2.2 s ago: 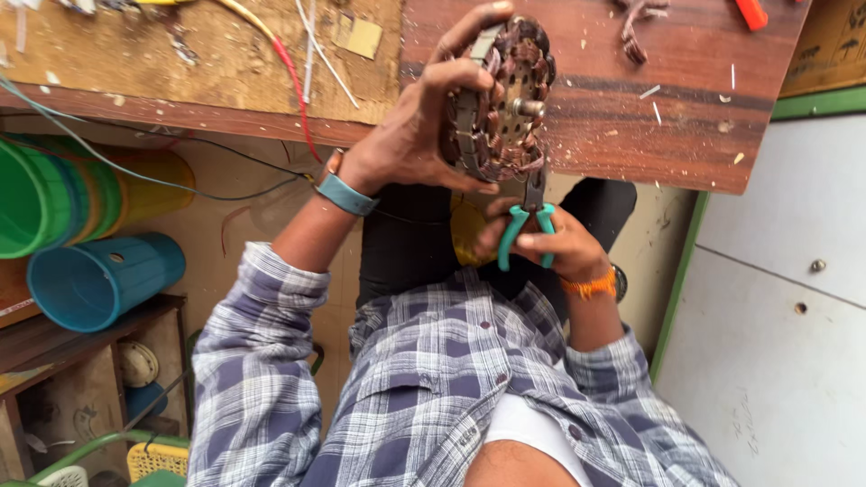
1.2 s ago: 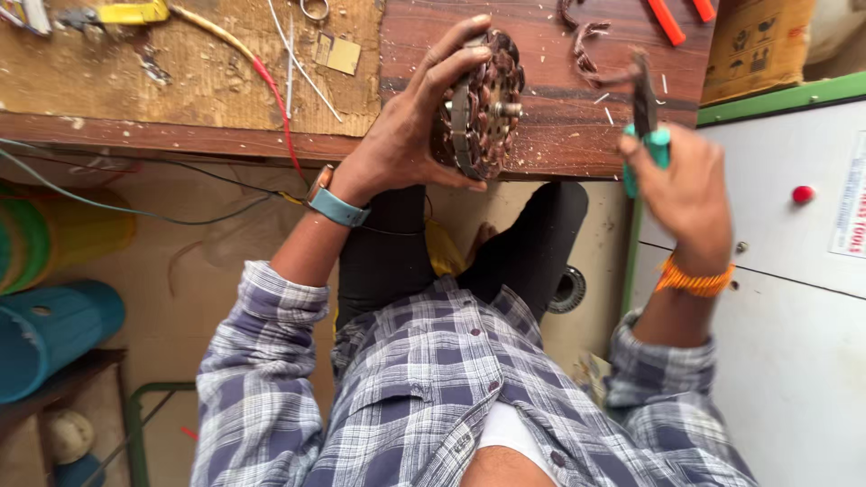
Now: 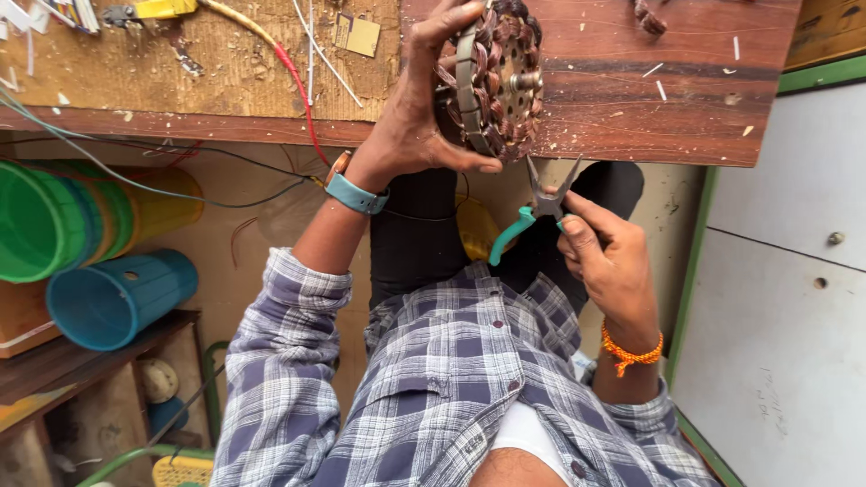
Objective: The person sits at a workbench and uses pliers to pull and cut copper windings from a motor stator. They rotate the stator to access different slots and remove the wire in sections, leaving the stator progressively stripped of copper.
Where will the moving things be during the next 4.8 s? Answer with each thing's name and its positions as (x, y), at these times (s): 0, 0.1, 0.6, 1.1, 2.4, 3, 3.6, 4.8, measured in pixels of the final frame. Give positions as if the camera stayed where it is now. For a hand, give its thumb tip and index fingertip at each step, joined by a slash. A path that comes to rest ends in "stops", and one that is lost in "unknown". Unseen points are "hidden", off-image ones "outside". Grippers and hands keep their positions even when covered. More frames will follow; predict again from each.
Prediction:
teal-handled needle-nose pliers: (541, 210) (542, 209) (526, 201) (515, 201) (612, 92) (600, 170) (546, 207) (507, 188)
curled copper winding piece: hidden hidden hidden (522, 151) outside (639, 26) stops
left hand: (492, 173)/(461, 16) (492, 173)/(459, 22) (494, 178)/(458, 23) (492, 189)/(477, 40) (504, 166)/(476, 32) (495, 163)/(430, 21) (493, 161)/(454, 15) (495, 174)/(469, 33)
right hand: (565, 218)/(553, 191) (570, 220)/(557, 193) (534, 208)/(542, 184) (514, 221)/(486, 209) (641, 78)/(583, 101) (615, 181)/(619, 146) (563, 215)/(563, 189) (519, 186)/(527, 163)

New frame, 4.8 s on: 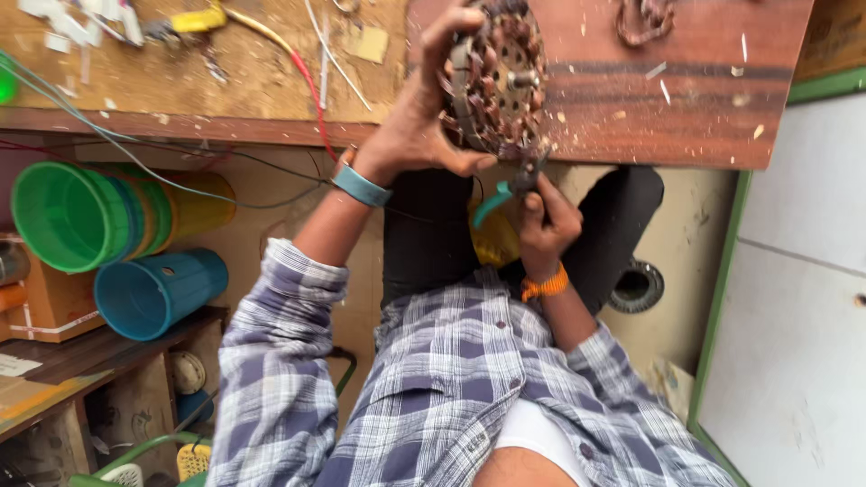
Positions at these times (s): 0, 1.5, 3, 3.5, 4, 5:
round motor stator with copper windings: (495, 77) (504, 81) (494, 74) (493, 71) (500, 78) (507, 92)
teal-handled needle-nose pliers: (520, 187) (539, 208) (668, 132) (613, 185) (547, 206) (532, 197)
curled copper winding piece: (530, 146) (539, 143) (626, 60) stops
left hand: (504, 172)/(476, 28) (495, 178)/(483, 44) (490, 158)/(461, 35) (492, 162)/(432, 14) (495, 167)/(462, 24) (496, 182)/(482, 48)
right hand: (531, 185)/(540, 162) (551, 213)/(511, 222) (690, 133)/(700, 112) (633, 193)/(640, 148) (562, 216)/(565, 185) (521, 224)/(506, 218)

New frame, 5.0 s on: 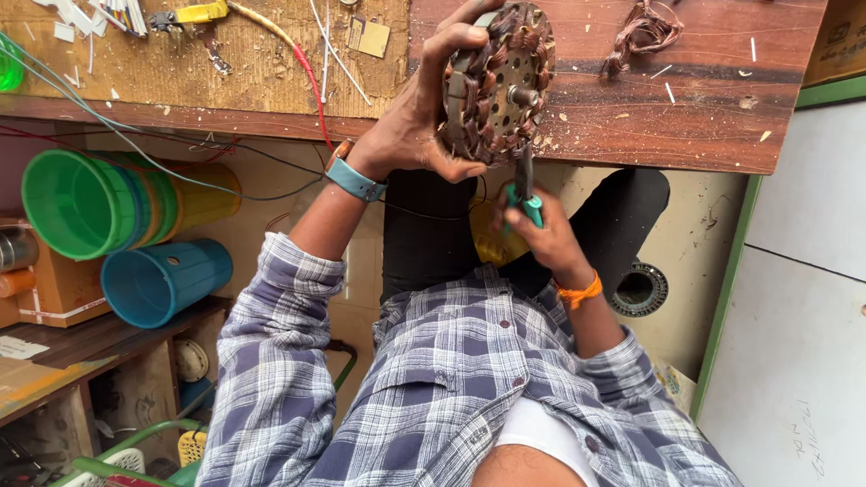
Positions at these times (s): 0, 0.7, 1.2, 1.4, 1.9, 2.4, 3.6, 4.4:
round motor stator with copper windings: (498, 85) (488, 85) (475, 73) (460, 60) (478, 57) (487, 72) (493, 83) (496, 78)
teal-handled needle-nose pliers: (525, 193) (533, 194) (722, 35) (696, 63) (597, 178) (546, 200) (534, 211) (530, 205)
curled copper winding piece: (521, 138) (544, 148) outside outside hidden hidden hidden hidden
left hand: (488, 177)/(473, 40) (493, 180)/(466, 38) (492, 160)/(457, 18) (498, 153)/(435, 21) (489, 135)/(445, 13) (486, 153)/(452, 31) (491, 174)/(466, 18) (503, 173)/(468, 19)
right hand: (514, 220)/(500, 214) (504, 202)/(504, 185) (696, 57)/outside (688, 65)/(710, 31) (617, 187)/(617, 161) (578, 206)/(566, 189) (538, 235)/(510, 239) (521, 220)/(492, 206)

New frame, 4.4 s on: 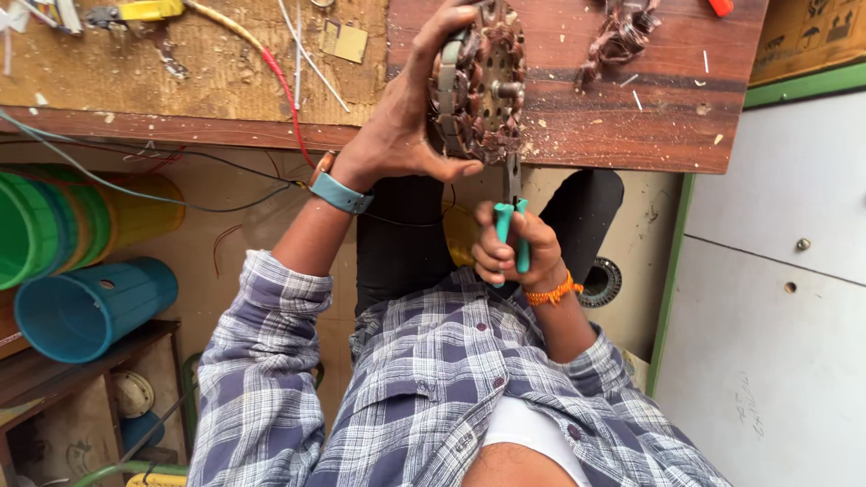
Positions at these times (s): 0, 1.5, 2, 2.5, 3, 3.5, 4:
teal-handled needle-nose pliers: (511, 207) (671, 128) (540, 205) (531, 210) (516, 208) (517, 201) (507, 214)
left hand: (485, 176)/(454, 25) (497, 163)/(444, 16) (472, 153)/(437, 11) (473, 165)/(447, 20) (478, 171)/(448, 23) (493, 180)/(464, 38) (490, 179)/(465, 39)
right hand: (503, 222)/(473, 209) (698, 121)/(704, 105) (561, 212)/(556, 196) (561, 224)/(557, 198) (526, 222)/(531, 196) (512, 220)/(527, 190) (498, 238)/(476, 233)

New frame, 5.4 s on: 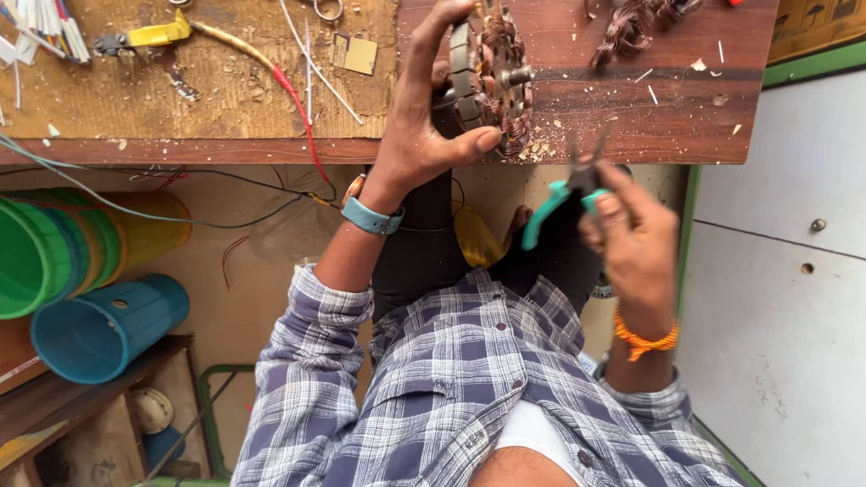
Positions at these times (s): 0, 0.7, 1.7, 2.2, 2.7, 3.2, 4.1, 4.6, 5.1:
round motor stator with copper windings: (487, 76) (494, 87) (489, 96) (503, 102) (508, 116) (508, 116) (496, 82) (508, 91) (512, 93)
teal-handled needle-nose pliers: (576, 189) (530, 208) (530, 218) (531, 201) (540, 221) (549, 209) (695, 46) (601, 195) (561, 204)
left hand: (488, 144)/(454, 28) (483, 140)/(438, 26) (490, 161)/(461, 37) (501, 174)/(458, 52) (487, 174)/(455, 62) (490, 183)/(451, 63) (520, 180)/(481, 64) (516, 176)/(457, 42) (512, 173)/(478, 42)
right hand: (599, 195)/(595, 164) (550, 208)/(541, 185) (548, 218)/(513, 238) (506, 212)/(507, 206) (547, 241)/(515, 199) (553, 233)/(515, 216) (692, 48)/outside (613, 210)/(615, 182) (576, 214)/(572, 187)

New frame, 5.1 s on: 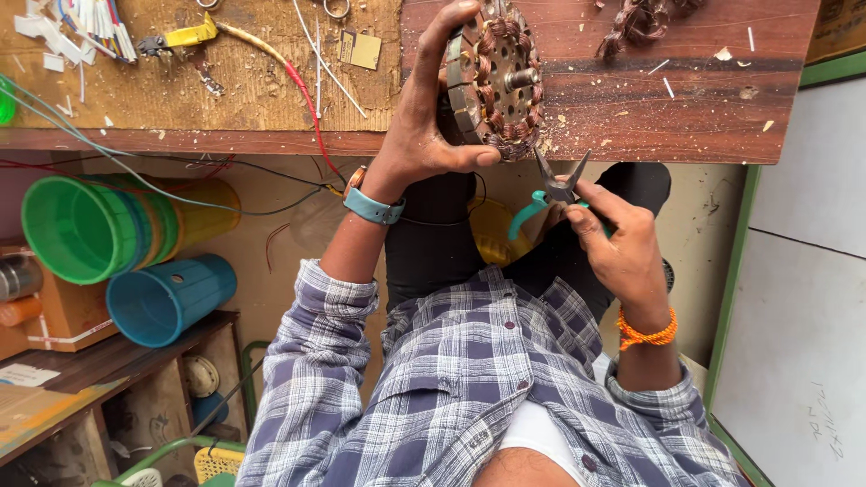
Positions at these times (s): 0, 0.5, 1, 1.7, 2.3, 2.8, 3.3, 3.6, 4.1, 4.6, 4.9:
round motor stator with copper windings: (494, 78) (491, 90) (496, 90) (497, 100) (495, 102) (494, 96) (481, 83) (479, 84) (504, 85) stops
teal-handled needle-nose pliers: (555, 198) (542, 198) (530, 200) (539, 196) (544, 214) (635, 211) outside outside (545, 215) (569, 205) (526, 198)
curled copper winding piece: hidden (524, 156) (527, 154) (537, 165) (526, 166) (663, 158) outside hidden hidden hidden hidden
left hand: (496, 163)/(457, 26) (491, 172)/(449, 34) (501, 178)/(468, 42) (506, 191)/(475, 58) (498, 195)/(470, 62) (500, 195)/(482, 52) (496, 182)/(466, 24) (493, 189)/(461, 28) (519, 171)/(478, 35) (508, 174)/(486, 38) (509, 185)/(484, 50)
right hand: (568, 208)/(568, 180) (542, 212)/(549, 184) (514, 222)/(507, 210) (510, 201)/(513, 191) (532, 227)/(520, 243) (609, 208)/(607, 202) (688, 18)/outside outside (569, 224)/(554, 198) (591, 217)/(587, 185) (534, 216)/(534, 187)

